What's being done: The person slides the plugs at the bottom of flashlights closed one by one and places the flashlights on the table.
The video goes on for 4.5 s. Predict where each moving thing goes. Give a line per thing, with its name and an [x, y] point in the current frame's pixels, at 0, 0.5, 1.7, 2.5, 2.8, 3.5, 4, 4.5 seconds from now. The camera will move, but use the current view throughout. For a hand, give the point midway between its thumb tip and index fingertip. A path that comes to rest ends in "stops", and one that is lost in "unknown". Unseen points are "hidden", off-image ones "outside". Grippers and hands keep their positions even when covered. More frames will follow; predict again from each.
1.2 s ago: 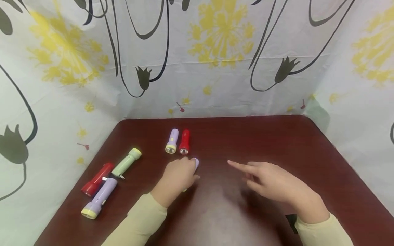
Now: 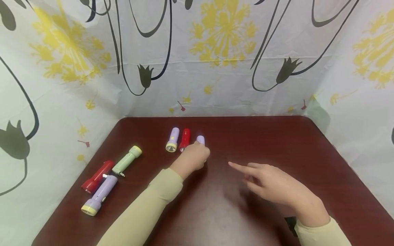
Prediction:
purple flashlight with yellow rim: [100, 195] [100, 195] [100, 195] [100, 195] [100, 195] [104, 192] [108, 193] [118, 190]
left hand: [207, 160] [206, 152] [201, 158] [164, 157] [139, 170] [110, 188] [112, 190] [126, 189]
right hand: [241, 173] [241, 174] [254, 166] [264, 164] [266, 165] stops

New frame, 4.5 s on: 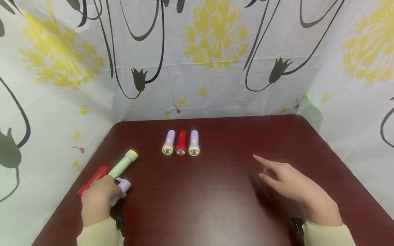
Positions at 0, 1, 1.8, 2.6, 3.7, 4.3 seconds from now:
purple flashlight with yellow rim: [114, 195] [114, 187] [132, 170] [151, 164] [176, 161] [190, 163]
left hand: [123, 194] [119, 181] [142, 158] [163, 156] [188, 156] [200, 159]
right hand: [259, 166] [258, 167] [257, 168] [253, 168] [240, 165] [233, 169]

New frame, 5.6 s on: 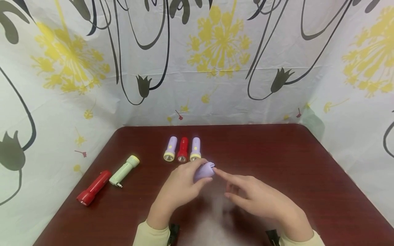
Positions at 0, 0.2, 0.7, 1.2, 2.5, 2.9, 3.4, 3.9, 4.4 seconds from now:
purple flashlight with yellow rim: [201, 174] [200, 173] [203, 175] [202, 173] [204, 179] [206, 179] [206, 177] [200, 190] [199, 192]
left hand: [213, 172] [213, 172] [214, 173] [212, 171] [217, 180] [219, 180] [220, 175] [210, 183] [210, 186]
right hand: [224, 185] [223, 185] [224, 185] [226, 185] [229, 186] [231, 186] [231, 183] [234, 183] [235, 184]

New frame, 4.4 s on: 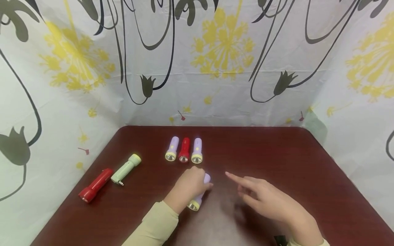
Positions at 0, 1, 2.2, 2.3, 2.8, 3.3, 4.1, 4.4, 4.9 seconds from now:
purple flashlight with yellow rim: [200, 192] [204, 188] [213, 160] [212, 158] [210, 152] stops
left hand: [211, 186] [204, 197] [219, 168] [218, 166] [216, 159] [216, 158] [220, 170] [215, 175] [208, 176]

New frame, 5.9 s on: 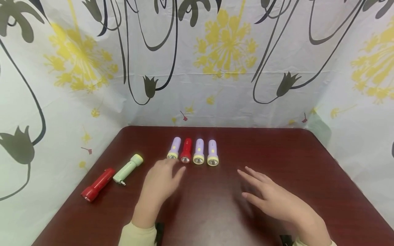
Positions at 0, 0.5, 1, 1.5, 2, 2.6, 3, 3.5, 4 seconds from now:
light green flashlight: [128, 169] [131, 168] [132, 168] [136, 170] [139, 171] [139, 171] [139, 174] [141, 171] [147, 161]
left hand: [185, 165] [146, 159] [140, 164] [140, 166] [144, 172] [145, 181] [147, 180] [152, 172] [160, 159]

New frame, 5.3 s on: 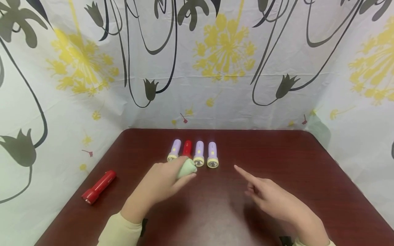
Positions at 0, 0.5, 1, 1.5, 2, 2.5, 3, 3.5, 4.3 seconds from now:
light green flashlight: [182, 172] [196, 175] [205, 175] [207, 176] [209, 179] [210, 181] [207, 184] [195, 185] [189, 189]
left hand: [195, 172] [209, 176] [217, 175] [220, 174] [222, 176] [225, 179] [220, 184] [204, 189] [188, 188]
right hand: [243, 180] [238, 183] [232, 182] [231, 184] [231, 184] [232, 183] [242, 176] stops

